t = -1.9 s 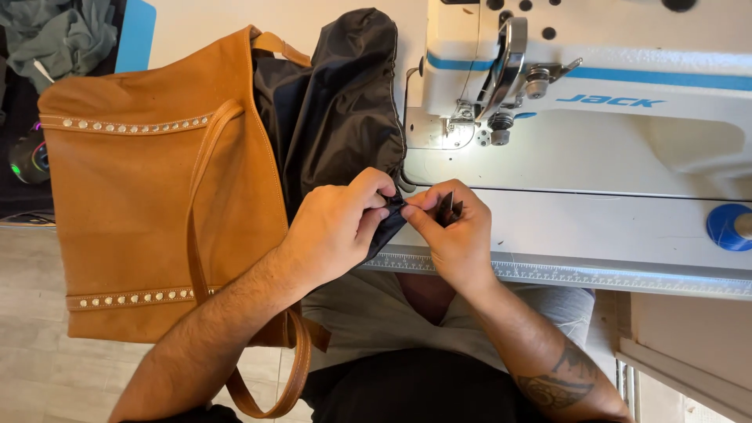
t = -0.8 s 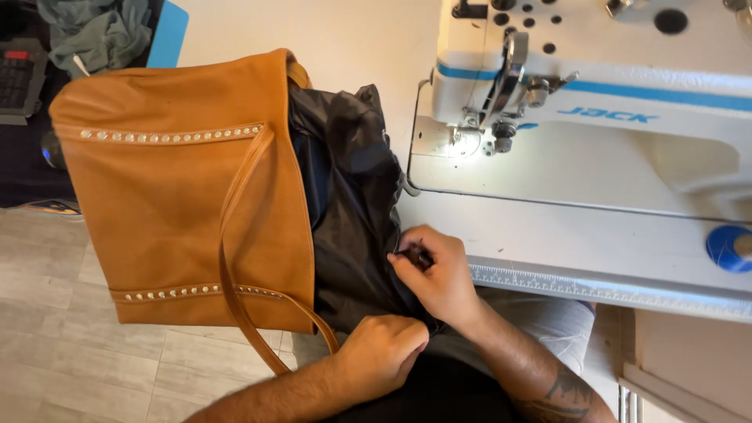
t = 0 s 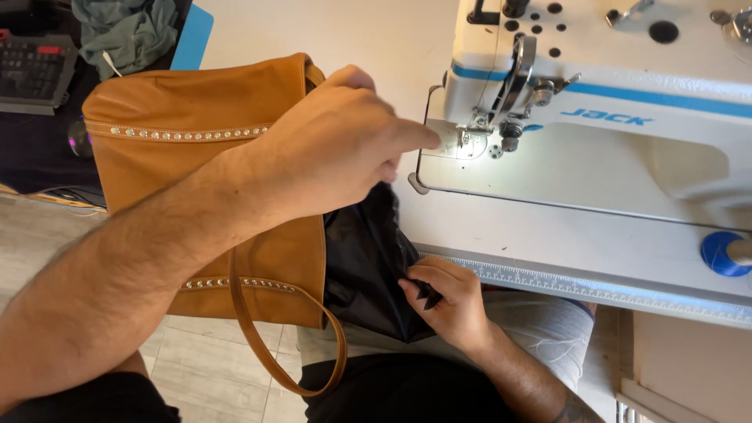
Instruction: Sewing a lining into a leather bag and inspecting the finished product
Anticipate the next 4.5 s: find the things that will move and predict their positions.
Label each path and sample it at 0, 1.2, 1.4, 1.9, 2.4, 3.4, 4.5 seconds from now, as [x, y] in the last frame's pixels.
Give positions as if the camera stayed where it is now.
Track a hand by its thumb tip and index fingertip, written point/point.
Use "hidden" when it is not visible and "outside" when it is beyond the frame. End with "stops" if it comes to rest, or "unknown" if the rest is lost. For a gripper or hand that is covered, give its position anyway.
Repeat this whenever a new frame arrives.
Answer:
tan leather bag with black lining: [229, 200] [184, 203] [184, 203] [137, 251] outside outside [164, 389]
black thread snips: [429, 295] [508, 180] [572, 193] [597, 194] stops
left hand: [393, 166]/[436, 147] [349, 103]/[337, 121] [355, 399]/[361, 395] [267, 184]/[229, 115] [240, 377]/[215, 370] outside outside
right hand: [404, 277]/[410, 279] [494, 178]/[487, 176] [552, 194]/[571, 173] [378, 211]/[367, 213] [256, 237]/[258, 237] [162, 123]/[154, 119] [197, 44]/[174, 55]

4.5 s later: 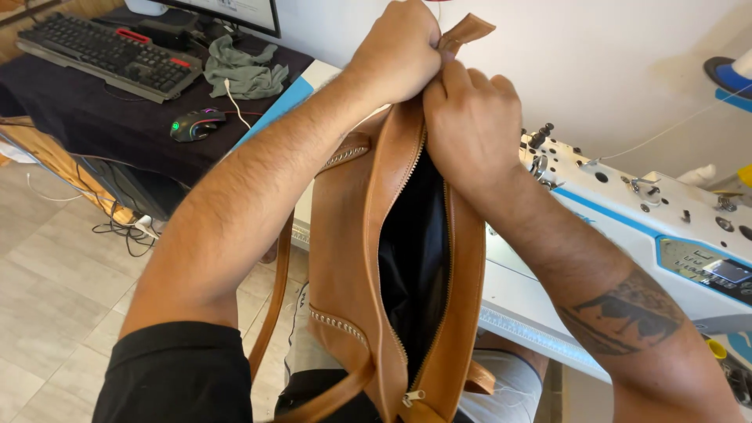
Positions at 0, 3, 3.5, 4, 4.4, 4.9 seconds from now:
tan leather bag with black lining: [399, 241] [411, 168] [381, 168] [333, 167] [364, 183] [392, 197]
right hand: [453, 101]/[445, 102] [405, 277]/[408, 291] [386, 265]/[388, 274] [397, 268]/[406, 280] [378, 307]/[395, 316] [411, 315]/[430, 319]

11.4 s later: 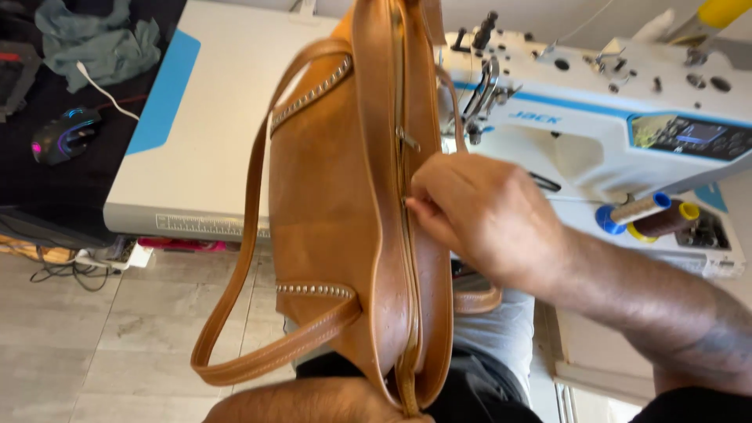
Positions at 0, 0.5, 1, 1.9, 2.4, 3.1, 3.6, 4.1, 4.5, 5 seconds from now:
tan leather bag with black lining: [358, 206] [359, 206] [357, 199] [372, 188] [362, 196] [371, 194] [372, 186] [352, 195] [357, 188] [391, 198]
right hand: [417, 198]/[427, 195] [423, 165]/[437, 172] [420, 205]/[430, 204] [427, 215]/[433, 220] [434, 173]/[449, 185] [426, 189]/[427, 200] [426, 190]/[433, 205] [416, 188]/[427, 202] [454, 262]/[465, 245] [475, 378]/[491, 382]

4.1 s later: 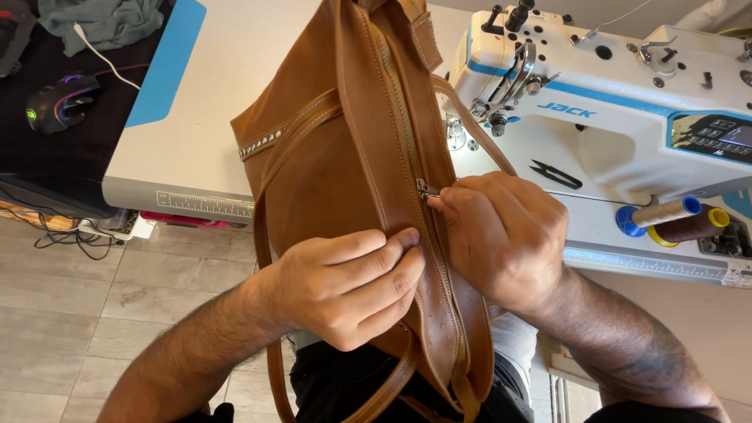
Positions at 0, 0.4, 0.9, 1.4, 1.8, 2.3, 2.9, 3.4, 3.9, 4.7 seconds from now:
tan leather bag with black lining: [364, 194] [369, 184] [407, 197] [423, 198] [418, 207] [387, 299] [356, 359] [369, 379] [354, 389] [365, 368]
left hand: [414, 282]/[407, 277] [399, 223]/[405, 233] [415, 172]/[406, 198] [415, 175]/[406, 201] [417, 171]/[415, 196] [427, 352]/[426, 341] [462, 334]/[463, 312] [507, 315]/[508, 322] [518, 343]/[492, 330] [474, 307]/[471, 310]
right hand: [436, 188]/[447, 204] [474, 274]/[486, 255] [487, 396]/[503, 399] [498, 360]/[487, 349] [495, 358]/[506, 349] [633, 298]/[605, 300] [549, 358]/[533, 342] [567, 352]/[557, 350] [514, 341]/[508, 337] [517, 319]/[517, 314]

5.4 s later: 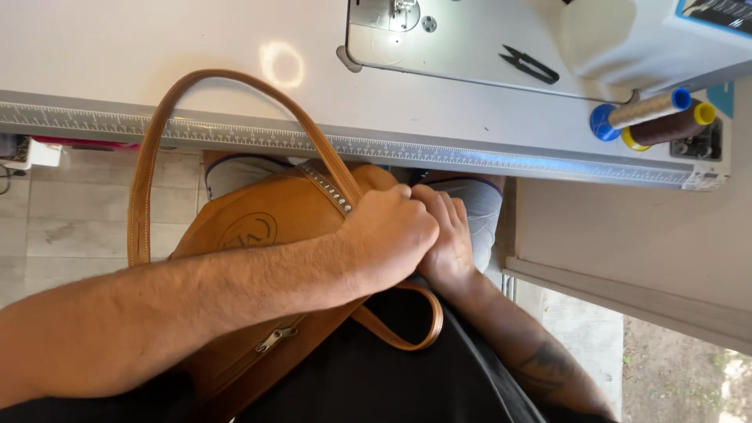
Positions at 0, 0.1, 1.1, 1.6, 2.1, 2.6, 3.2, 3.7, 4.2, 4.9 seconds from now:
tan leather bag with black lining: [276, 288] [272, 287] [279, 300] [268, 311] [294, 256] [239, 252] [198, 251] [195, 261] [220, 269] [245, 226]
left hand: [417, 225]/[412, 231] [412, 224]/[409, 230] [401, 211]/[399, 215] [390, 206]/[391, 207] outside [47, 385]/[15, 327] outside [9, 342]/outside [151, 337]/[41, 264] [101, 279]/[3, 206]
right hand: [409, 211]/[407, 204] [407, 210]/[406, 198] [393, 278]/[409, 224] [403, 293]/[401, 216] [425, 244]/[406, 189] [397, 216]/[390, 182] [401, 204]/[386, 185] [408, 222]/[407, 202] [228, 280]/[229, 274] [477, 201]/[461, 126]

